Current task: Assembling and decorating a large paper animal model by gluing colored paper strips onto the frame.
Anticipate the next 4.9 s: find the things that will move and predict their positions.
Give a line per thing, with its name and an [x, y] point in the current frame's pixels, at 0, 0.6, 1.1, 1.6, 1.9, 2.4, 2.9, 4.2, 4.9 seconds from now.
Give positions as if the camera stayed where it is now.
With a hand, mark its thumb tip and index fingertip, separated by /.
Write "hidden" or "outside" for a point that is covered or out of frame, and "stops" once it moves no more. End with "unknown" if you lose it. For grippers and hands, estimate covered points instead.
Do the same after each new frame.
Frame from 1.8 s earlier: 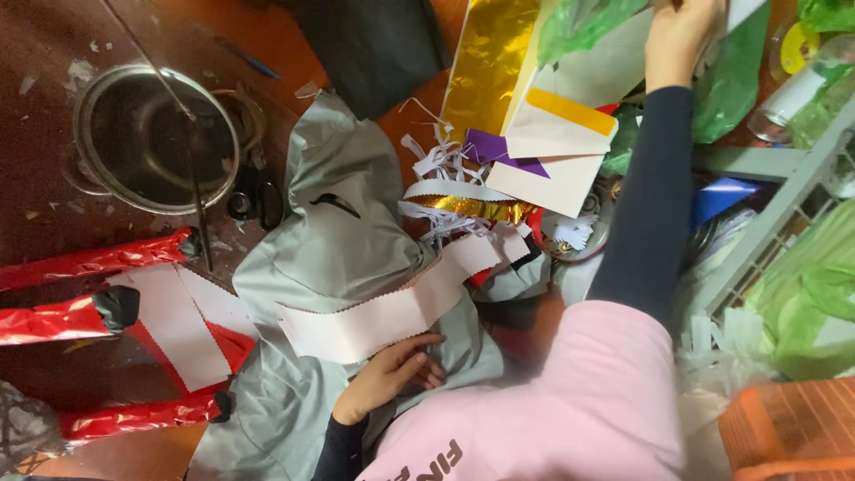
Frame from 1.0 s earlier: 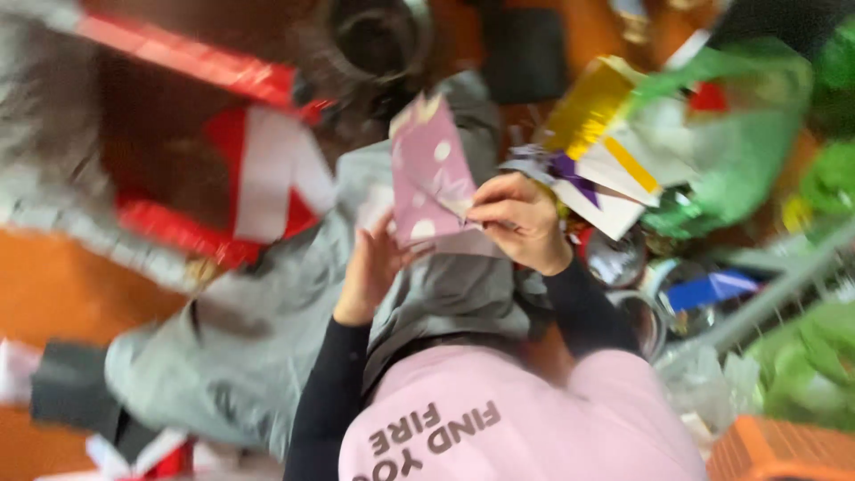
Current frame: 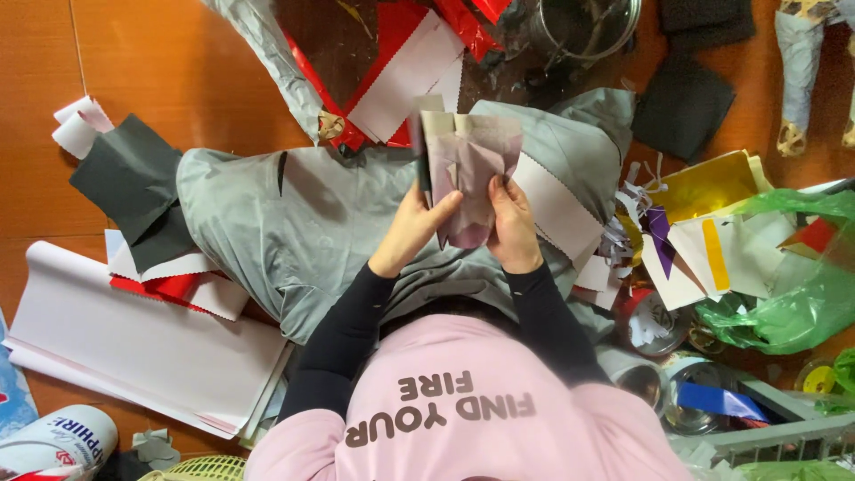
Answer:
pink polka-dot paper sheet: [468, 174] [513, 187] [541, 223] [523, 164] [503, 167] [503, 189] [512, 192] [527, 190] [536, 191]
pale purple patterned paper sheets: [468, 174] [517, 187] [550, 223] [536, 164] [513, 167] [510, 189] [522, 191] [544, 190] [546, 190]
black paper scrap: hidden hidden hidden hidden hidden [572, 182] [569, 173] hidden [684, 211]
left hand: [449, 192]/[436, 159] [432, 197]/[441, 188] [504, 209]/[511, 211] [493, 180]/[505, 196] [458, 172]/[466, 187] [411, 164]/[423, 180] [446, 180]/[462, 184] [429, 178]/[439, 186] [441, 181]/[456, 187]
right hand: [499, 180]/[487, 183] [585, 172]/[578, 198] [590, 178]/[604, 167] [550, 208]/[570, 189] [562, 190]/[564, 184] [627, 169]/[622, 168] [541, 201]/[584, 159] [655, 207]/[667, 197] [630, 201]/[629, 214]

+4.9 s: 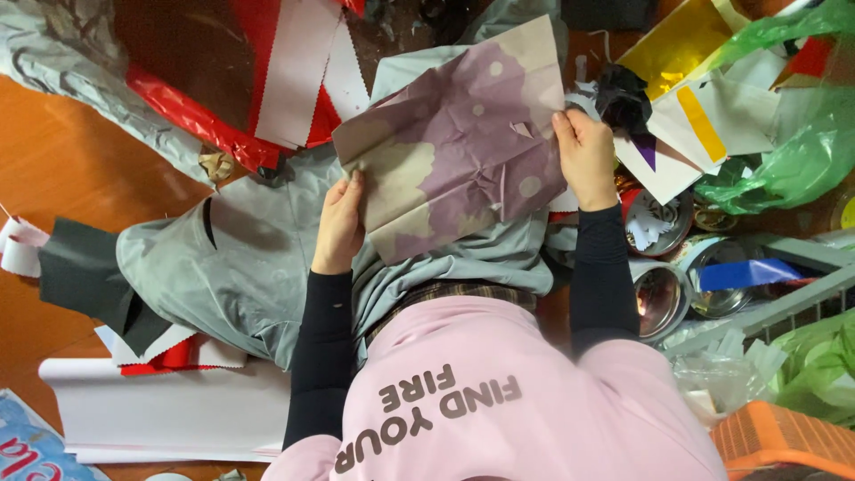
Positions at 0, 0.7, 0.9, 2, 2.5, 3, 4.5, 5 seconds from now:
pink polka-dot paper sheet: [454, 144] [459, 143] [499, 136] [719, 122] [459, 80] [369, 159] [423, 131] [394, 154]
pale purple patterned paper sheets: [454, 144] [462, 142] [448, 127] [820, 121] [727, 76] stops
left hand: [355, 172]/[374, 171] [351, 172]/[369, 173] [347, 174]/[362, 180] [395, 188]/[411, 168] [387, 194]/[418, 158] [360, 179]/[372, 168] [347, 194]/[341, 178] [324, 206]/[311, 195]
right hand: [553, 116]/[559, 129] [570, 112]/[575, 109] [611, 100]/[615, 99] [758, 167]/[754, 158] [470, 201]/[461, 201] [419, 276]/[402, 260] [513, 133]/[513, 113] [471, 142]/[469, 117]

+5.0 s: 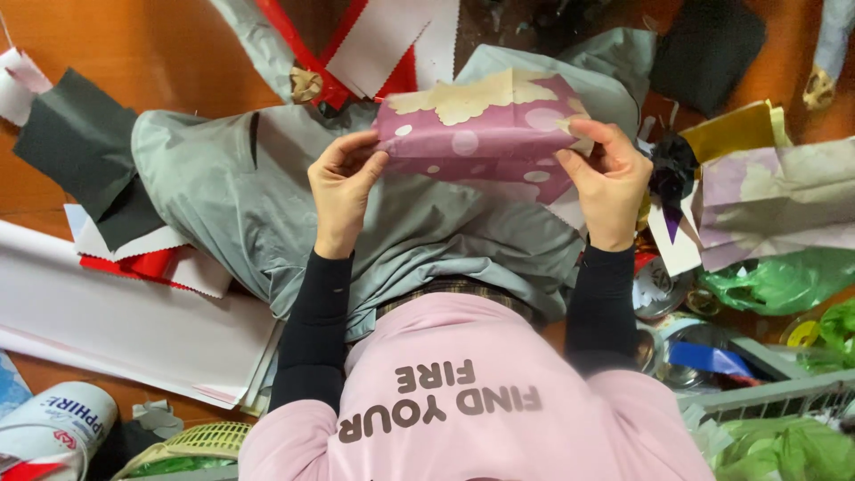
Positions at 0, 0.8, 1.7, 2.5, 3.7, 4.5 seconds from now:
pink polka-dot paper sheet: [481, 134] [290, 118] [270, 110] [230, 0] [251, 13] outside
paper animal model with red legs: [261, 40] [261, 40] outside outside outside outside
left hand: [385, 156]/[377, 139] [243, 84]/[244, 88] outside/[229, 45] [246, 31]/[222, 4] [292, 37]/[292, 18] [272, 32]/[280, 20]
right hand: [559, 152]/[571, 128] [226, 32]/outside [212, 18]/outside outside [311, 81]/[291, 62] [290, 48]/[279, 36]

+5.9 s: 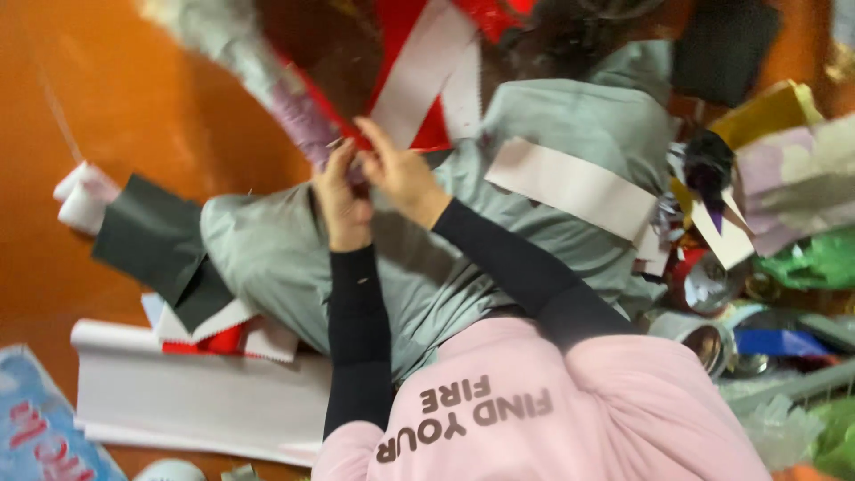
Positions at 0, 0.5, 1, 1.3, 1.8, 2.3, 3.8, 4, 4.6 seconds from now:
pink polka-dot paper sheet: [307, 124] [324, 139] [315, 142] [315, 135] [310, 138] stops
black paper square: [724, 48] [724, 48] [735, 55] [729, 52] [732, 44] [736, 84] [378, 175] [387, 170] [376, 183]
paper animal model with red legs: [220, 33] outside outside outside outside outside [233, 103] stops
left hand: [346, 144]/[338, 138] [345, 155]/[347, 158] [330, 158]/[332, 148] [330, 157]/[333, 144] [323, 154]/[331, 145] [314, 146]/[327, 141] [282, 187]/[271, 174] [369, 235]/[389, 241] [329, 201]/[340, 182]
right hand: [360, 157]/[359, 119] [689, 78]/[690, 70] [684, 89]/[696, 80] [697, 85]/[700, 81] [734, 74]/[735, 80] [740, 115]/[737, 99] [389, 151]/[369, 159] [409, 148]/[390, 158] [421, 153]/[412, 126]

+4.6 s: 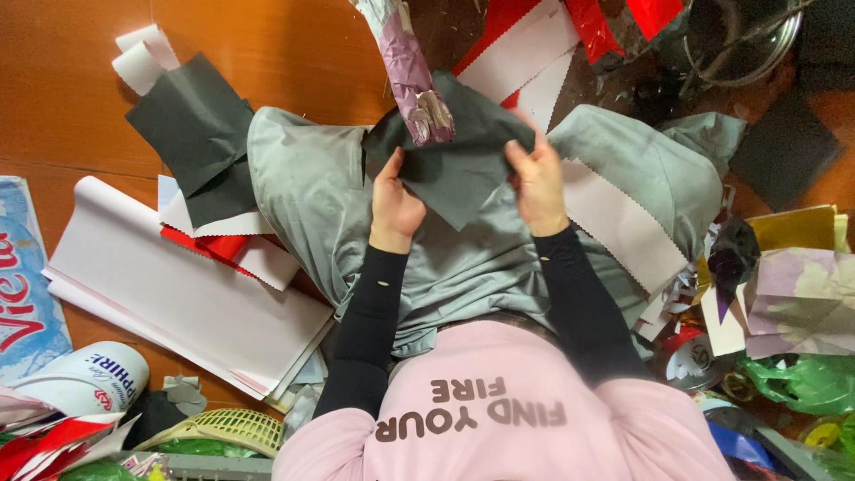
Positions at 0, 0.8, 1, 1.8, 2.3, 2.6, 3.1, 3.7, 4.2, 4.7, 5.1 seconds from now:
pink polka-dot paper sheet: [413, 83] [413, 83] [413, 83] [407, 63] [407, 66] [401, 64] [408, 70] [410, 67] [407, 69] stops
black paper square: [454, 154] [411, 130] [421, 130] [441, 116] [466, 117] [462, 116] [458, 114] [445, 110] [437, 124] [427, 127] [428, 134]
paper animal model with red legs: [378, 13] [378, 13] [378, 13] [391, 13] [401, 38] [393, 30] [387, 14] [389, 5] [388, 3] [386, 4] outside
left hand: [399, 151]/[418, 137] [429, 155]/[436, 136] [435, 156]/[441, 137] [435, 103]/[400, 69] [440, 95]/[423, 72] [435, 93]/[424, 72] [444, 105]/[423, 77] [439, 105]/[422, 76] [426, 97]/[440, 93] [424, 99]/[435, 91] [428, 103]/[440, 99]
right hand: [514, 143]/[517, 115] [449, 135]/[449, 125] [452, 131]/[451, 121] [443, 97]/[446, 89] [458, 270]/[460, 246] [464, 298]/[454, 275] [456, 124]/[459, 125] [459, 103]/[455, 112] [438, 92]/[440, 88] [443, 114]/[442, 53] [465, 171]/[486, 112]

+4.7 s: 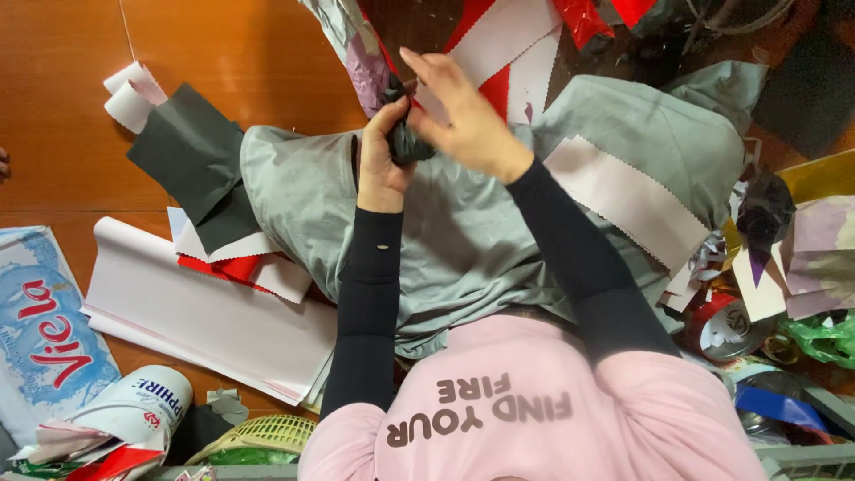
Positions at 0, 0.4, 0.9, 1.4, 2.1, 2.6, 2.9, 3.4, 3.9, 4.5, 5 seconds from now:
pink polka-dot paper sheet: [369, 77] [379, 82] [402, 83] [409, 72] [401, 72] [391, 101] stops
black paper square: [407, 131] [410, 137] [415, 146] [415, 141] [415, 141] [425, 157] stops
white and red zigzag-edged paper strip: [628, 200] [628, 200] [633, 217] outside [816, 13] stops
paper animal model with red legs: [337, 20] [344, 9] outside outside outside outside outside outside outside outside outside
left hand: [399, 104]/[409, 93] [405, 107]/[416, 100] [412, 107]/[426, 98] [412, 110]/[429, 92] [412, 109]/[428, 95] [422, 125]/[434, 109] [431, 125]/[442, 110] [430, 123]/[441, 109] [427, 122]/[439, 107] [429, 123]/[442, 109] [424, 121]/[435, 106]
right hand: [414, 121]/[402, 60] [448, 173]/[459, 112] [627, 192]/[638, 173] outside outside outside outside outside outside outside outside

